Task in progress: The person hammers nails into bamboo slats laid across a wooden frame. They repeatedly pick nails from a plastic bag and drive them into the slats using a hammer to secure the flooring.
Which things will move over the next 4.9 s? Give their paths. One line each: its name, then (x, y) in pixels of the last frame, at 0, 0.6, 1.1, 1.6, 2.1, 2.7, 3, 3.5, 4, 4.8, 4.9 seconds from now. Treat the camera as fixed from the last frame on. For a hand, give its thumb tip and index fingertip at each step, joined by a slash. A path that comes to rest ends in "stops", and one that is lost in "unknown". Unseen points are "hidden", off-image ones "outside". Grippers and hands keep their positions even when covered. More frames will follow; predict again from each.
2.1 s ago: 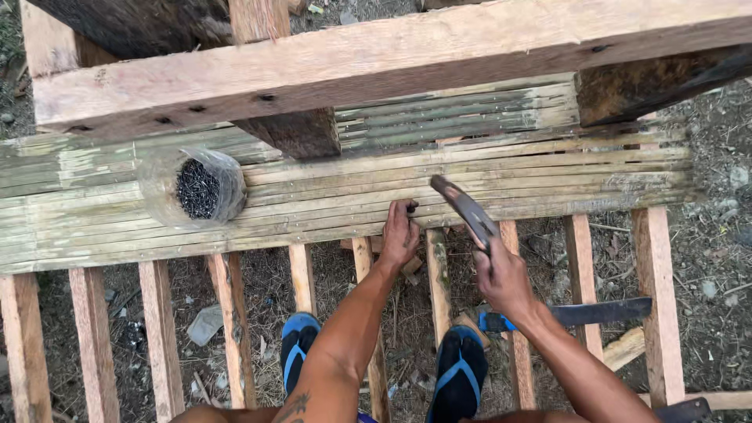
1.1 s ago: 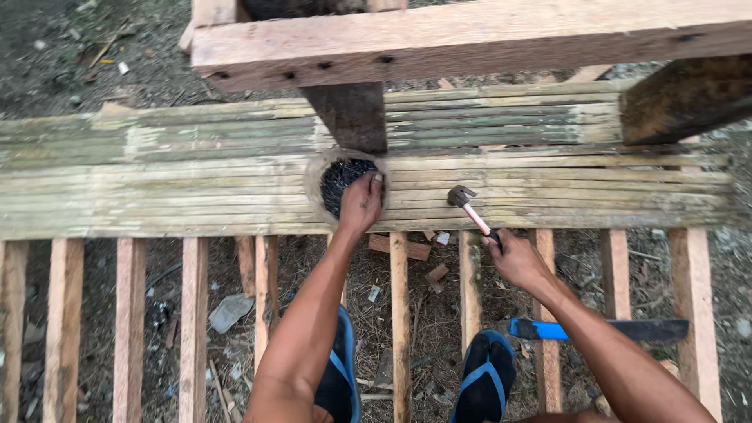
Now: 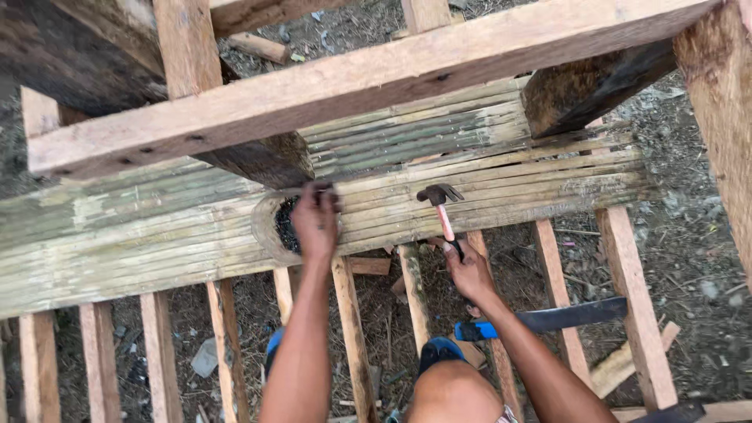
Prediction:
claw hammer with pink and black handle: (444, 220) (539, 211) (544, 179) (565, 181) (564, 172) (547, 173) (531, 174) (436, 200) (430, 203) (507, 185) (505, 189)
left hand: (329, 190)/(334, 186) (512, 154)/(513, 149) (519, 160)/(514, 148) (517, 159)/(500, 151) (506, 152)/(499, 152) (508, 156)/(506, 135) (426, 165)/(426, 155) (312, 224)/(304, 222) (307, 218)/(302, 215) (460, 159)/(455, 154) (458, 167)/(452, 166)
right hand: (447, 243)/(452, 247) (528, 239)/(534, 238) (541, 207)/(539, 214) (556, 203)/(556, 207) (563, 204)/(561, 210) (547, 207)/(547, 217) (532, 203)/(534, 211) (443, 222)/(449, 225) (436, 226)/(441, 230) (504, 218)/(507, 217) (498, 213)/(501, 210)

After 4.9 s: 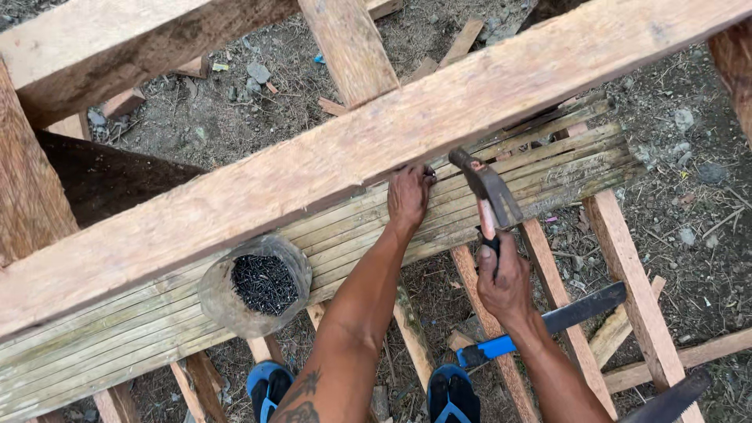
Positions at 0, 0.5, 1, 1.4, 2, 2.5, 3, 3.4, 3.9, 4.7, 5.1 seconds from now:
claw hammer with pink and black handle: (486, 211) (457, 196) (466, 175) (473, 184) (479, 199) (607, 180) (613, 165) (614, 157) (630, 155) (543, 192) (533, 219)
left hand: (432, 179)/(424, 178) (365, 211)/(364, 192) (273, 250)/(260, 262) (288, 261)/(283, 264) (381, 185)/(384, 202) (596, 139)/(594, 134) (585, 131)/(570, 118) (563, 150)/(560, 138) (479, 186)/(477, 176) (375, 236)/(370, 239) (384, 239)/(378, 233)
right hand: (482, 241)/(485, 234) (469, 228)/(479, 228) (465, 211)/(468, 213) (465, 213)/(464, 213) (487, 232)/(487, 231) (592, 207)/(589, 209) (592, 189)/(596, 188) (592, 184)/(590, 185) (596, 179)/(624, 170) (520, 224)/(519, 223) (515, 253)/(514, 249)

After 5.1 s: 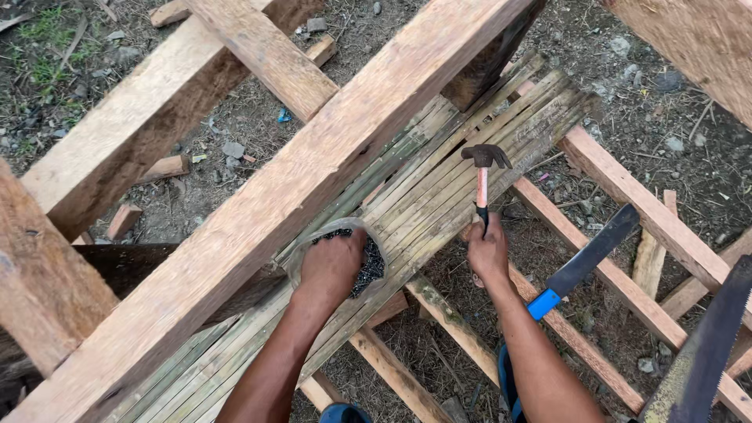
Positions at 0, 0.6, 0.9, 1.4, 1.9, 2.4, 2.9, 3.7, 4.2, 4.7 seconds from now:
claw hammer with pink and black handle: (483, 187) (510, 165) (489, 157) (528, 164) (527, 145) (524, 130) (521, 155) (490, 148) (482, 171) (459, 188)
left hand: (356, 252)/(350, 249) (471, 135)/(468, 125) (468, 136)/(465, 128) (468, 153)/(436, 124) (463, 155)/(434, 126) (459, 158)/(435, 132) (459, 155)/(436, 129) (456, 152)/(438, 125) (432, 159)/(427, 154) (353, 247)/(354, 247)
right hand: (479, 222)/(478, 219) (505, 200)/(509, 205) (491, 194)/(495, 196) (528, 209)/(532, 212) (542, 172)/(545, 174) (536, 166)/(539, 160) (528, 169)/(529, 163) (501, 189)/(500, 196) (488, 200)/(494, 203) (463, 216)/(470, 216)

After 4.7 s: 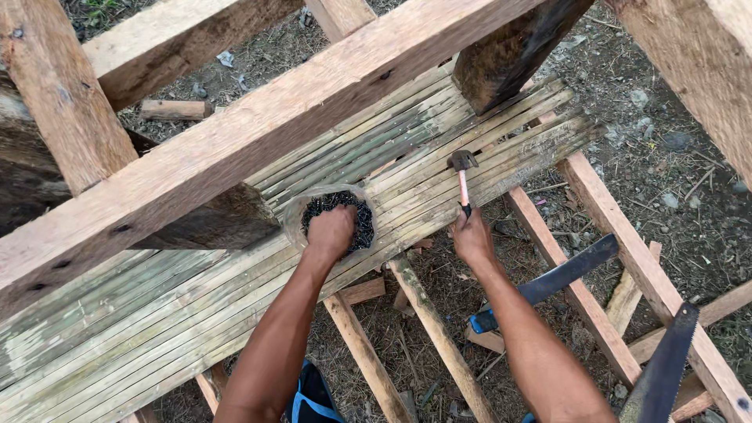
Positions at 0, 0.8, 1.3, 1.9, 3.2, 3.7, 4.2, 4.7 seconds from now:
claw hammer with pink and black handle: (463, 187) (532, 185) (567, 128) (547, 126) (552, 128) (549, 125) (573, 125) (540, 160)
left hand: (353, 222)/(354, 223) (528, 121)/(531, 118) (534, 111)/(535, 109) (530, 114)/(528, 113) (514, 130)/(518, 101) (511, 136)/(509, 114) (520, 126)/(515, 99) (506, 125)/(508, 90)
right hand: (462, 213)/(468, 215) (522, 216)/(528, 208) (557, 154)/(559, 151) (544, 157)/(545, 163) (552, 159)/(560, 155) (564, 141)/(570, 130) (580, 153)/(583, 149) (540, 183)/(547, 187)

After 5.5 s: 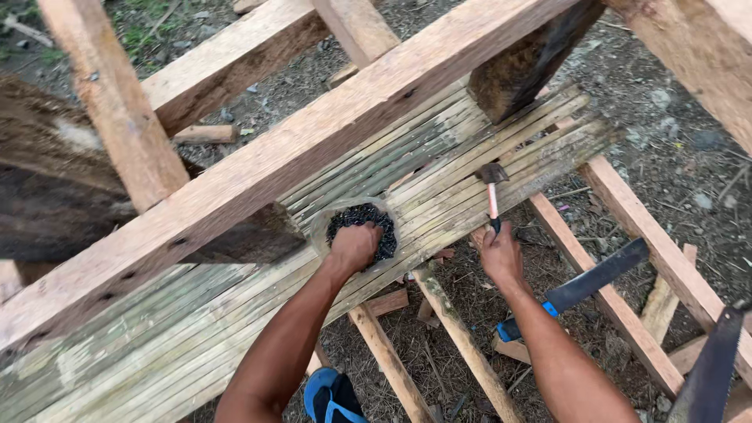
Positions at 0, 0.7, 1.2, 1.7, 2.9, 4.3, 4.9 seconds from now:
claw hammer with pink and black handle: (492, 200) (548, 182) (583, 127) (587, 131) (558, 162) (482, 213) (479, 216)
left hand: (373, 238)/(373, 236) (536, 122)/(538, 117) (547, 113)/(547, 110) (532, 124)/(534, 99) (506, 140)/(516, 105) (388, 231)/(383, 223) (444, 168)/(451, 163)
right hand: (490, 229)/(498, 228) (541, 209)/(547, 209) (569, 158)/(571, 158) (579, 161)/(582, 161) (552, 183)/(554, 184) (477, 244)/(483, 242) (477, 247)/(480, 246)

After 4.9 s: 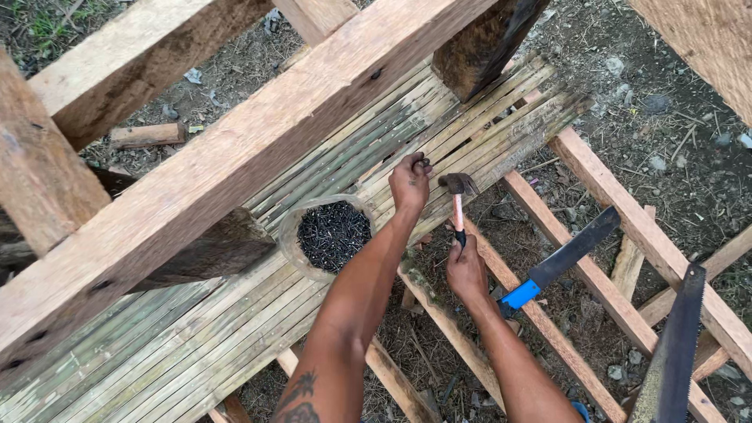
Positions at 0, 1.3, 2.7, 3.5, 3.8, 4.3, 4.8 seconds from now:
claw hammer with pink and black handle: (457, 210) (437, 186) (451, 171) (452, 174) (459, 184) (524, 173) (570, 143)
left hand: (417, 163)/(424, 157) (411, 168)/(409, 164) (340, 242)/(338, 230) (360, 227)/(356, 222) (329, 239)/(324, 239) (466, 156)/(467, 151) (533, 115)/(532, 107)
right hand: (457, 243)/(460, 241) (453, 219)/(456, 220) (473, 193)/(485, 188) (459, 186)/(467, 182) (474, 204)/(472, 192) (530, 210)/(529, 205) (567, 174)/(572, 170)

